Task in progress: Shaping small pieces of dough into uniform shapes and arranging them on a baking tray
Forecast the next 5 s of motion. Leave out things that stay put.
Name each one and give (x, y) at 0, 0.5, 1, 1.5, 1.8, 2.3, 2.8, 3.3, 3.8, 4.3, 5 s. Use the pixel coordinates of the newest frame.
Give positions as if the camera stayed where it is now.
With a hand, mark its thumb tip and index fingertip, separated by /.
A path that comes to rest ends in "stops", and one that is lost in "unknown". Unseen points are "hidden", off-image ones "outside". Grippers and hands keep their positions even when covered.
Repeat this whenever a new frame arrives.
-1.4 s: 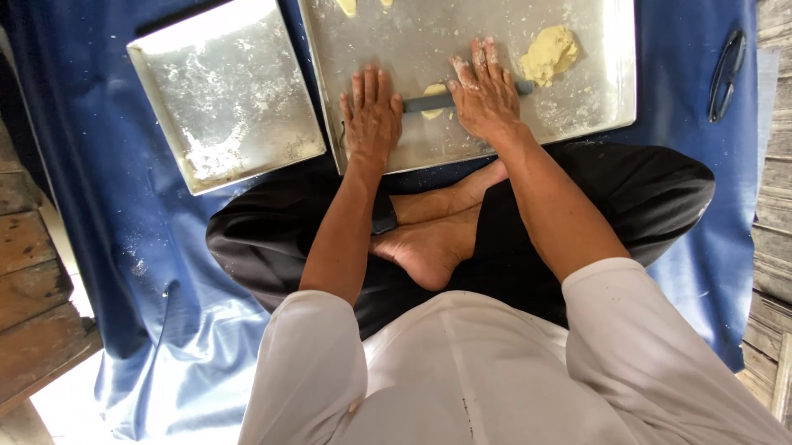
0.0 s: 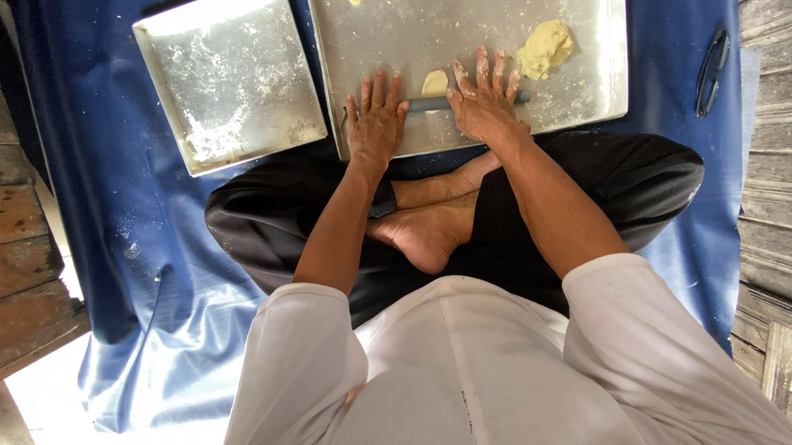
gray rolling pin: (448, 103) (448, 87) (448, 75) (445, 82) (447, 100) (446, 115) (450, 78) (449, 72) (448, 76) (453, 83) (452, 88)
left hand: (405, 105)/(395, 77) (403, 79)/(390, 50) (389, 44)/(376, 10) (395, 64)/(389, 40) (403, 95)/(392, 68) (405, 128)/(395, 95) (407, 57)/(396, 28) (392, 31)/outside (405, 52)/(393, 25) (435, 92)/(430, 66) (437, 56)/(426, 56)
right hand: (451, 93)/(460, 64) (448, 64)/(457, 31) (444, 26)/outside (441, 53)/(455, 21) (444, 82)/(459, 54) (447, 113)/(459, 76) (448, 43)/(460, 7) (450, 10)/outside (447, 38)/(466, 4) (453, 43)/(473, 12) (451, 65)/(473, 32)

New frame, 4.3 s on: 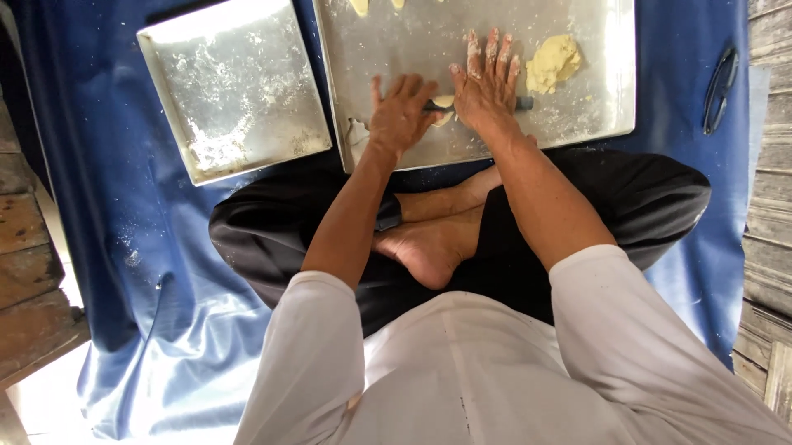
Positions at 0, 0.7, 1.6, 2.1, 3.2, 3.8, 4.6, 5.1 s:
gray rolling pin: (455, 105) (454, 111) (450, 119) (447, 93) (448, 102) (442, 74) (449, 142) (458, 133)
small flat dough piece: (442, 109) (438, 102) (439, 99) (439, 116) (431, 93) (436, 105) (427, 100) (431, 110)
left hand: (438, 115)/(433, 89) (440, 78)/(429, 78) (419, 106)/(404, 83) (391, 57)/(394, 28) (410, 95)/(394, 66) (379, 38)/(383, 7) (421, 131)/(390, 101) (424, 148)/(413, 125)
right hand: (456, 68)/(477, 36) (454, 89)/(476, 57) (450, 113)/(460, 76) (439, 42)/(451, 9) (447, 86)/(456, 54) (428, 7)/outside (450, 117)/(465, 85) (440, 98)/(435, 91)

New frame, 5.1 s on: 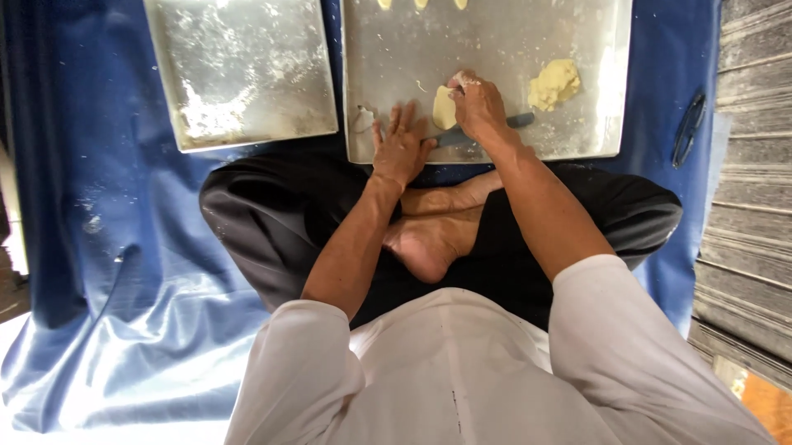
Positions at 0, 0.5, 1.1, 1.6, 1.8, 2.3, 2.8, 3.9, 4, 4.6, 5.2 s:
gray rolling pin: (464, 133) (464, 133) (465, 150) stops
small flat dough piece: (445, 106) (450, 111) (430, 85) (428, 82) (428, 85) (432, 90) stops
metal cookie cutter: (364, 119) (364, 119) (364, 119) (364, 119) (364, 119) hidden hidden (447, 76) (446, 76) (442, 71) (439, 73)
left hand: (431, 144)/(422, 121) (413, 127)/(428, 89) (423, 142)/(430, 133) (428, 135)/(422, 108) (427, 137)/(423, 119) (374, 142)/(379, 140) (416, 134)/(425, 118) (425, 115)/(427, 105) (425, 115)/(427, 105) (419, 118)/(419, 105) (413, 120)/(419, 109)
right hand: (456, 96)/(452, 88) (465, 92)/(465, 94) (442, 69)/(432, 59) (441, 93)/(438, 67) (439, 107)/(441, 71) (466, 113)/(465, 96) (446, 124)/(438, 113) (451, 104)/(449, 89) (449, 104)/(448, 88) (452, 106)/(445, 86) (451, 104)/(443, 94)

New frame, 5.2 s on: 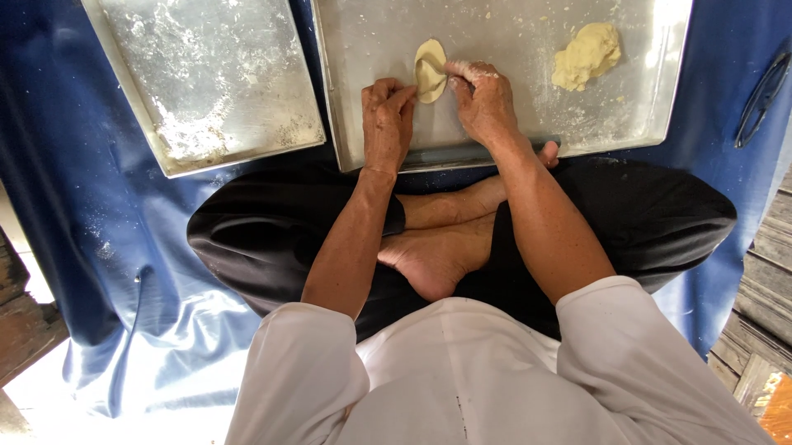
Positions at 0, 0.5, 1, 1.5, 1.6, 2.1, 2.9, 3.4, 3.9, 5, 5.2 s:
metal cookie cutter: (431, 74) (431, 75) (429, 76) (430, 72) (429, 71) (430, 70) (432, 66) (434, 63) (438, 58) stops
left hand: (410, 103)/(417, 90) (401, 104)/(410, 89) (415, 100)/(416, 92) (428, 80)/(384, 44) (430, 78)/(383, 41) (423, 77)/(376, 39) (421, 69)/(372, 25) (423, 68)/(373, 25) (425, 66)/(376, 20) (428, 60)/(382, 15) (428, 62)/(382, 16)
right hand: (457, 83)/(447, 69) (455, 77)/(450, 68) (450, 82)/(446, 71) (444, 69)/(454, 66) (443, 69)/(455, 67) (441, 65)/(455, 66) (447, 66)/(464, 60) (453, 46)/(460, 26) (447, 24)/(438, 21) (445, 108)/(447, 85) (449, 104)/(447, 84)

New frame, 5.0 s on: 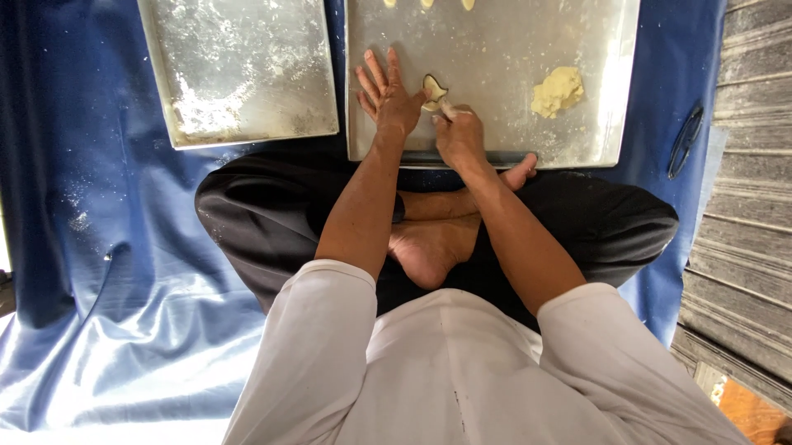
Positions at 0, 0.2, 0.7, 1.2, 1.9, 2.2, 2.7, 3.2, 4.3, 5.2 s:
dough scrap: hidden (431, 107) (430, 113) (425, 109) (419, 104) (413, 102) (425, 136) stops
left hand: (423, 92)/(390, 52) (423, 94)/(389, 53) (423, 93)/(390, 52) (444, 114)/(407, 97) (429, 113)/(410, 105) (414, 110)/(412, 109) (408, 97)/(404, 90) (401, 67)/(405, 59) (410, 137)/(415, 125) (411, 125)/(416, 109)
right hand: (441, 122)/(443, 105) (445, 119)/(442, 105) (446, 121)/(439, 113) (463, 104)/(462, 89) (433, 95)/(444, 79) (432, 94)/(443, 80) (432, 92)/(444, 79) (440, 91)/(436, 49) (460, 99)/(473, 61) (462, 88)/(436, 77)

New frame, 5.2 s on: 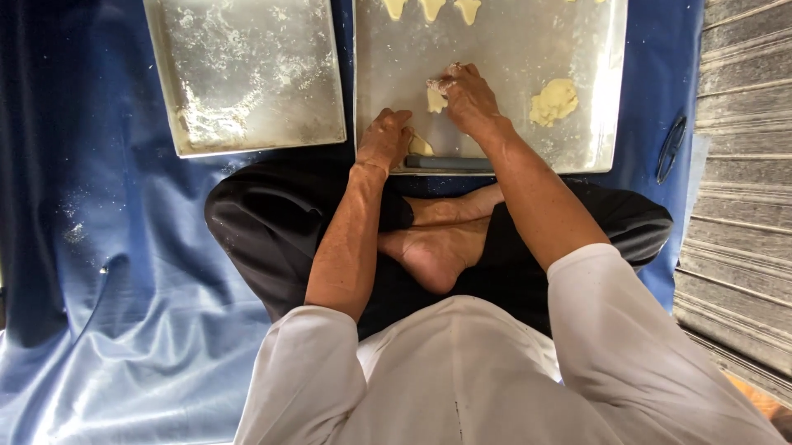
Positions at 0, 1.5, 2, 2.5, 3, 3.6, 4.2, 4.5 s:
small flat dough piece: (437, 96) (438, 99) (440, 105) (438, 113) (437, 114) outside outside outside
left hand: (404, 132)/(409, 117) (407, 129)/(413, 113) (410, 129)/(415, 112) (429, 111)/(430, 105) (416, 90)/(424, 91) (422, 86)/(421, 93) (437, 90)/(431, 89) (437, 93)/(433, 89)
right hand: (455, 98)/(429, 86) (442, 92)/(439, 90) (449, 99)/(448, 98) (456, 112)/(453, 105) (450, 118)/(448, 112) outside (498, 11)/(513, 5) (501, 18)/(513, 6)

